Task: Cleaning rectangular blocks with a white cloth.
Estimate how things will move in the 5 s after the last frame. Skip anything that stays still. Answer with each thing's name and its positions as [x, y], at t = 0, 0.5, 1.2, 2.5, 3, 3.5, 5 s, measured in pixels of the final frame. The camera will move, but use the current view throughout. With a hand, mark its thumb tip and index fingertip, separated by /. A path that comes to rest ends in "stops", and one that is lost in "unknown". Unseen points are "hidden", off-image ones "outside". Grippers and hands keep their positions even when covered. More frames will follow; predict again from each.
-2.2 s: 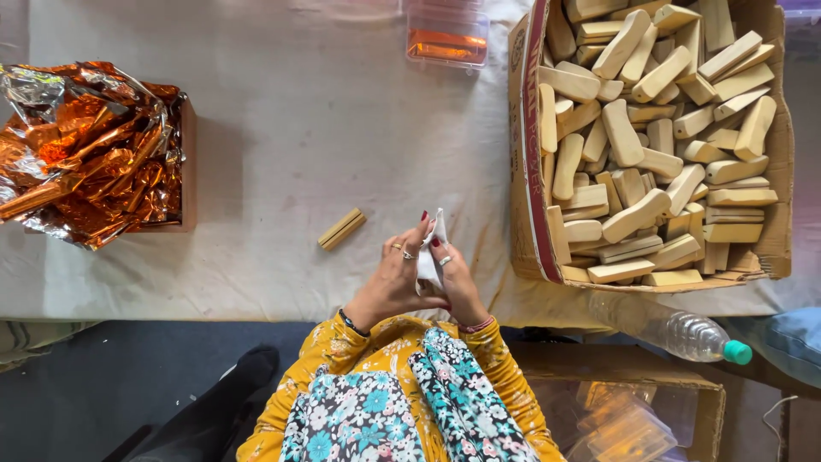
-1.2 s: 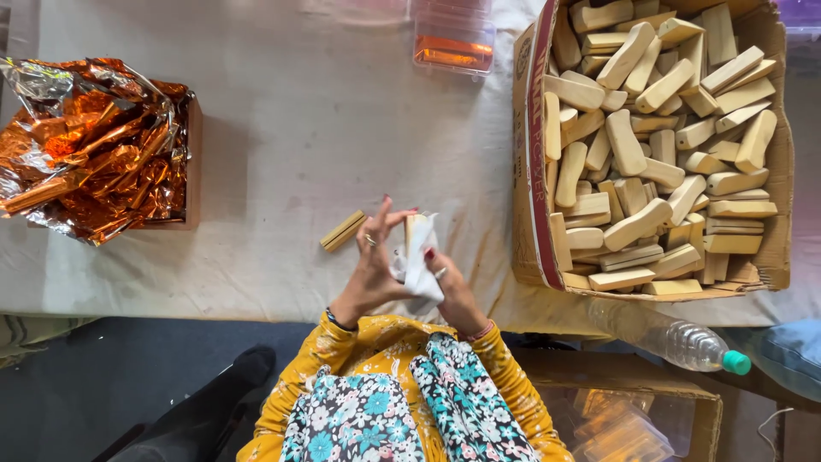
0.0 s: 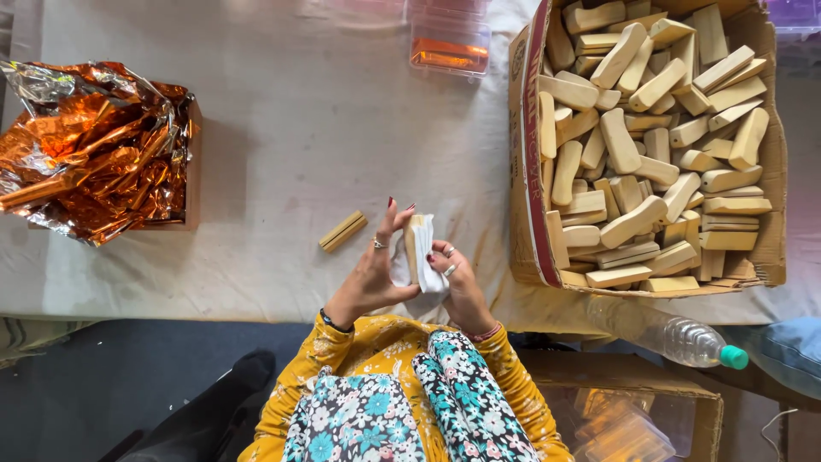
white cloth: [426, 263] [432, 255] [427, 250] [429, 235] [431, 243] [423, 230] [421, 242]
pale wooden block: [413, 250] [423, 270] [419, 262] [420, 244] [419, 218] hidden [423, 221]
left hand: [429, 292]/[395, 203] [427, 305]/[405, 211] [424, 297]/[407, 213] [432, 280]/[407, 197] [432, 257]/[397, 170] [441, 274]/[405, 187] [445, 291]/[400, 184]
right hand: [437, 251]/[425, 240] [440, 257]/[435, 232] [436, 255]/[432, 228] [444, 238]/[436, 210] [450, 235]/[434, 205] [430, 223]/[413, 212] [454, 231]/[422, 224]

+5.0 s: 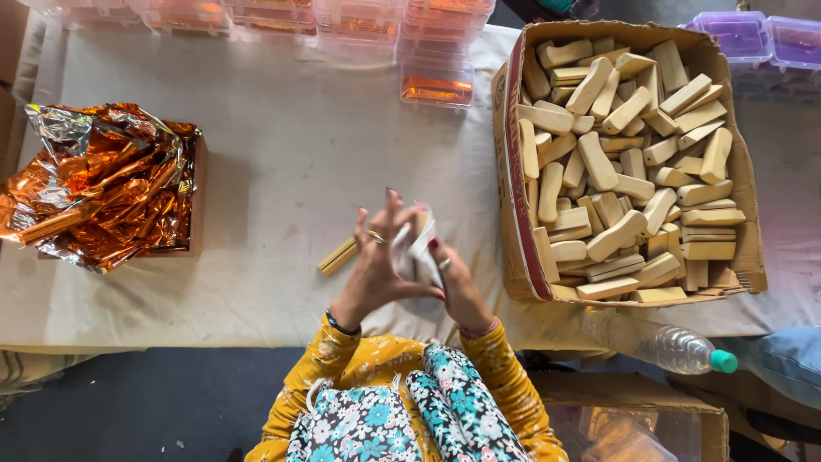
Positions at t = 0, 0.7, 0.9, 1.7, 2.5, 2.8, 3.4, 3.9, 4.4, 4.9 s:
white cloth: [418, 257] [435, 264] [419, 273] [432, 254] [400, 259] [392, 263] [385, 266] [408, 242] [380, 272] [407, 234]
pale wooden block: [418, 234] [426, 260] [402, 233] [426, 245] [390, 234] [385, 238] [383, 239] [406, 276] stops
left hand: [442, 300]/[396, 199] [447, 302]/[398, 203] [448, 294]/[401, 201] [425, 252]/[412, 249] [381, 229]/[386, 212] [373, 226]/[374, 204] [372, 226]/[375, 214] [388, 229]/[413, 207] [361, 226]/[415, 204] [388, 239]/[413, 230]
right hand: [448, 245]/[419, 240] [438, 248]/[409, 247] [442, 252]/[413, 246] [462, 240]/[436, 233] [399, 272]/[403, 268] [392, 276]/[401, 243] [388, 280]/[386, 250] [415, 242]/[437, 205] [390, 269]/[393, 222] [419, 253]/[444, 216]

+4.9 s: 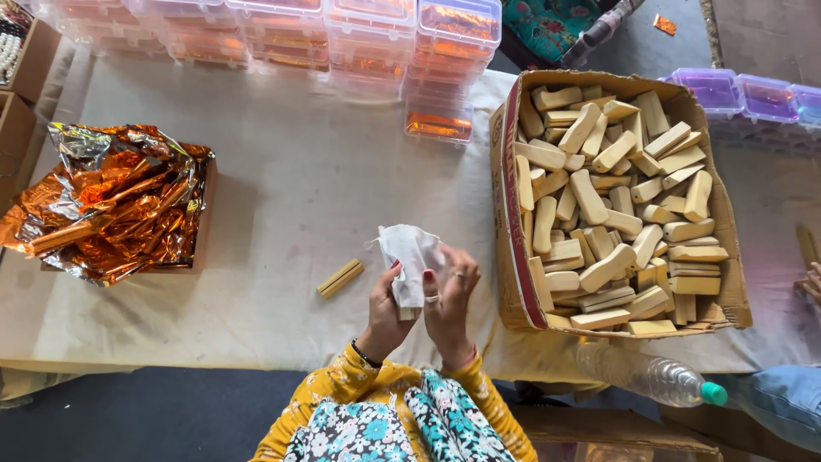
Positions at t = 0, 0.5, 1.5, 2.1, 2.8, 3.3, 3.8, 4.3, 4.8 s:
white cloth: [410, 261] [430, 256] [436, 249] [431, 256] [392, 267] [376, 307] [385, 276] [400, 265] [405, 263]
pale wooden block: [408, 305] [412, 300] [421, 290] [413, 293] [390, 298] [387, 261] hidden hidden hidden
left hand: [391, 266]/[415, 258] [430, 294]/[416, 252] [427, 302]/[416, 313] [396, 285]/[412, 298] [387, 272]/[402, 277] [361, 261]/[405, 258] [374, 277]/[391, 256] [374, 249]/[415, 241] [396, 263]/[418, 247]
right hand: [422, 278]/[445, 245] [433, 279]/[418, 267] [452, 255]/[427, 254] [455, 260]/[429, 253] [411, 285]/[410, 261] [400, 309]/[394, 283] [391, 299]/[391, 261] [399, 278]/[404, 240] [411, 264]/[427, 224]

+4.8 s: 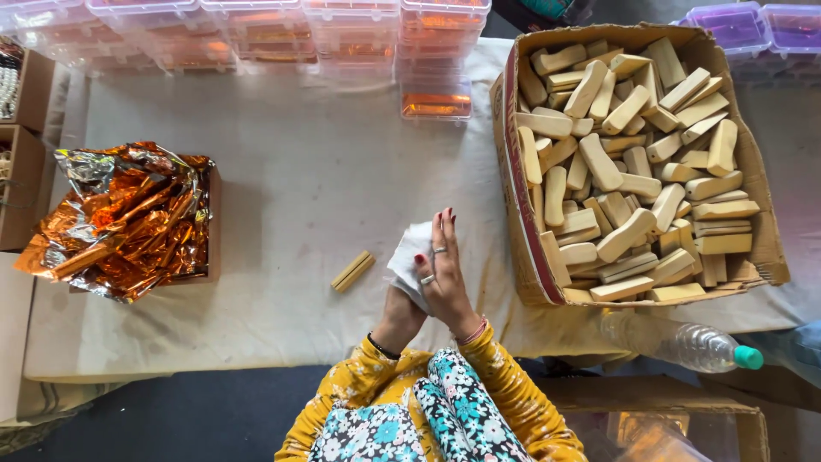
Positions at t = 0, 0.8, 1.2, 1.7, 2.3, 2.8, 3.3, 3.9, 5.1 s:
white cloth: [410, 262] [413, 259] [407, 262] [400, 266] [414, 261] [417, 260] [414, 269] [393, 305] [425, 266]
pale wooden block: hidden hidden hidden hidden hidden hidden hidden [381, 254] [399, 256]
left hand: [404, 261]/[424, 242] [407, 263]/[422, 246] [400, 259]/[414, 243] [401, 263]/[393, 231] [403, 272]/[421, 258] [417, 274]/[421, 252] [425, 271]/[421, 241] [390, 254]/[383, 228] [411, 263]/[413, 231]
right hand: [417, 262]/[429, 220] [417, 265]/[437, 226] [406, 280]/[431, 239] [413, 272]/[419, 235] [422, 268]/[433, 223] [434, 264]/[442, 219] [427, 274]/[441, 230] [404, 293]/[396, 265] [441, 266]/[423, 256]

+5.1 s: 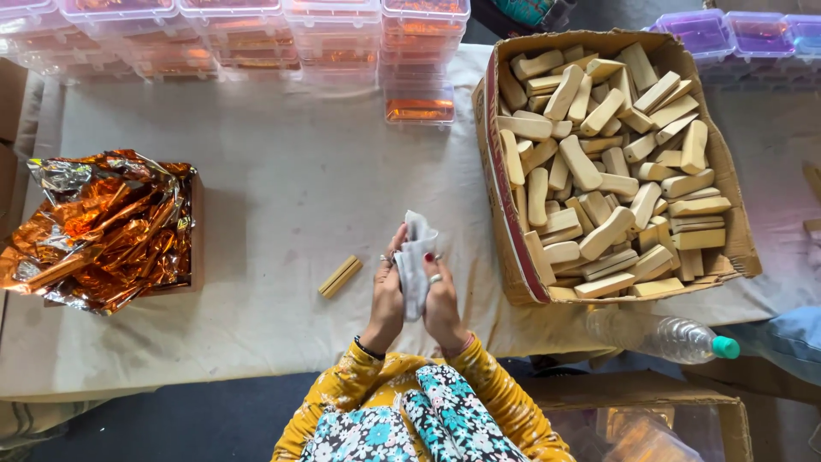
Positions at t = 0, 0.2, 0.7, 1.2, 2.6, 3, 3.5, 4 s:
white cloth: [414, 262] [400, 272] [404, 269] [412, 273] [405, 260] [392, 272] [399, 278] [449, 265]
pale wooden block: [389, 251] [392, 252] hidden hidden hidden hidden hidden [447, 235]
left hand: [401, 258]/[403, 226] [391, 256]/[388, 226] [393, 264]/[399, 238] [400, 254]/[409, 232] [416, 265]/[420, 249] [401, 260]/[421, 241] [409, 260]/[403, 233] [359, 276]/[349, 252]
right hand: [431, 261]/[413, 251] [414, 276]/[403, 258] [413, 269]/[414, 231] [420, 267]/[421, 235] [420, 247]/[438, 211] [404, 260]/[424, 220] [416, 261]/[405, 253] [462, 259]/[455, 258]

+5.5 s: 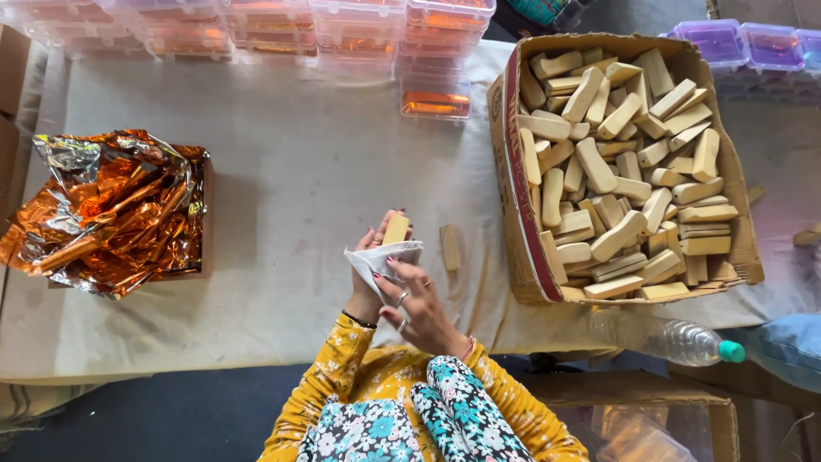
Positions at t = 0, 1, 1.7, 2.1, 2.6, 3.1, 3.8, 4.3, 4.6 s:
white cloth: [380, 264] [400, 233] [381, 271] [384, 272] [399, 250] [424, 218] [411, 263] [429, 260] [424, 255]
yellowish grooved wooden block: [395, 234] [400, 272] [401, 239] [405, 241] hidden hidden [407, 225] [426, 247] [421, 242]
left hand: [365, 229]/[392, 210] [356, 241]/[408, 231] [366, 244]/[405, 230] [364, 242]/[410, 228] [367, 279]/[393, 228] [410, 279]/[411, 225] [401, 234]/[396, 202] [406, 243]/[414, 222] [419, 250]/[425, 226]
right hand: [385, 304]/[381, 275] [411, 253]/[405, 240] [396, 280]/[389, 263] [395, 291]/[387, 266] [421, 266]/[415, 236] [437, 232]/[413, 219] [419, 259]/[405, 247] [433, 259]/[418, 241] [439, 253]/[423, 232]

